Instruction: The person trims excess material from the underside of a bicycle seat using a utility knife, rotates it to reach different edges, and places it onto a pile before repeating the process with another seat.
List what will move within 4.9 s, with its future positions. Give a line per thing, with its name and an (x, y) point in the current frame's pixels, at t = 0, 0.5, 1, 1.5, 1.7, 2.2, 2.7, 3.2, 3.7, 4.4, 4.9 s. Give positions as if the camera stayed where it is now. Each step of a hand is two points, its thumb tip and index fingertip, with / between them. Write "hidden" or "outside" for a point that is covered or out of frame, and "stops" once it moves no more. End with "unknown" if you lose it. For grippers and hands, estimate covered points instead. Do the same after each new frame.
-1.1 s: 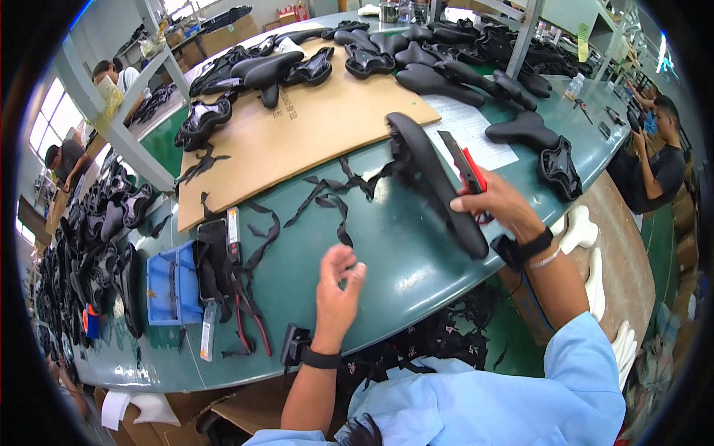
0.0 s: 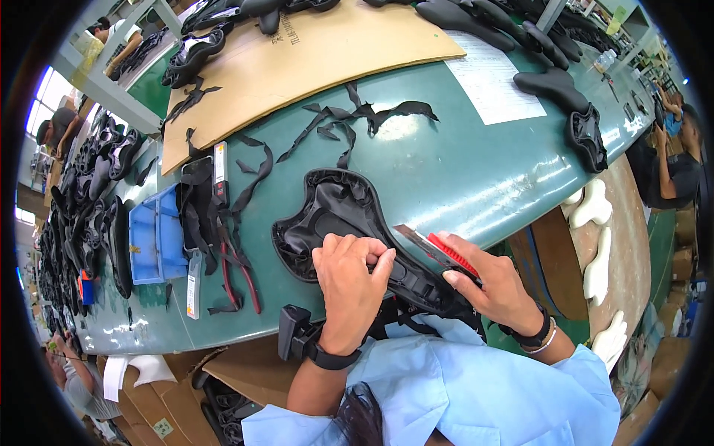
black bicycle seat: (363, 240) (353, 239) (360, 251) (363, 244) (359, 246) (361, 245) (351, 237) (346, 278) (371, 289) (331, 280) (319, 273)
red utility knife: (444, 253) (432, 276) (468, 272) (432, 260) (413, 253) (441, 290) (432, 288) (479, 234) (439, 291) (404, 253) (409, 259)
left hand: (390, 255)/(379, 256) (382, 258)/(376, 259) (388, 305)/(385, 290) (365, 255)/(356, 254) (352, 251)/(344, 258) (362, 265)/(361, 260) (371, 262)/(366, 256) (397, 274)/(387, 267) (395, 255)/(384, 255) (309, 277)/(303, 274) (355, 269)/(334, 271)
right hand: (448, 275)/(445, 232) (454, 313)/(433, 270) (467, 295)/(472, 256) (436, 280)/(428, 239) (433, 278)/(412, 241) (454, 305)/(429, 284) (453, 304)/(416, 287) (499, 248)/(465, 230) (451, 300)/(438, 260) (440, 264)/(394, 248) (431, 279)/(389, 255)

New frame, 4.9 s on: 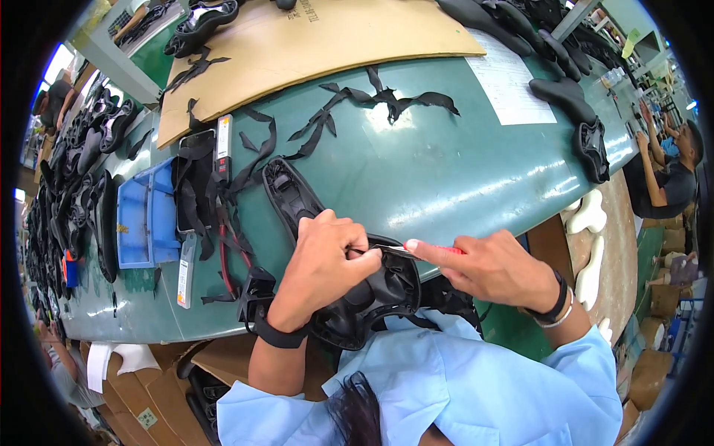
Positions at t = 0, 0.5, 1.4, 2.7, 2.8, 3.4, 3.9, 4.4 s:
black bicycle seat: (340, 262) (334, 267) (337, 256) (355, 304) (353, 306) (377, 266) (382, 263) (388, 260)
red utility knife: (430, 252) (438, 249) (439, 262) (439, 240) (388, 235) (378, 180) (417, 215) (485, 219)
left hand: (372, 259)/(349, 261) (346, 232)/(331, 252) (352, 186)/(305, 141) (347, 305)/(308, 281) (343, 301)/(310, 278) (411, 297)/(424, 315) (365, 204)/(353, 226) (352, 248)/(313, 219)
right hand: (448, 273)/(411, 247) (457, 270)/(424, 238) (447, 284)/(443, 237) (436, 275)/(444, 218) (401, 266)/(398, 215) (377, 228)/(370, 192) (430, 249)/(414, 201) (479, 239)/(482, 213)

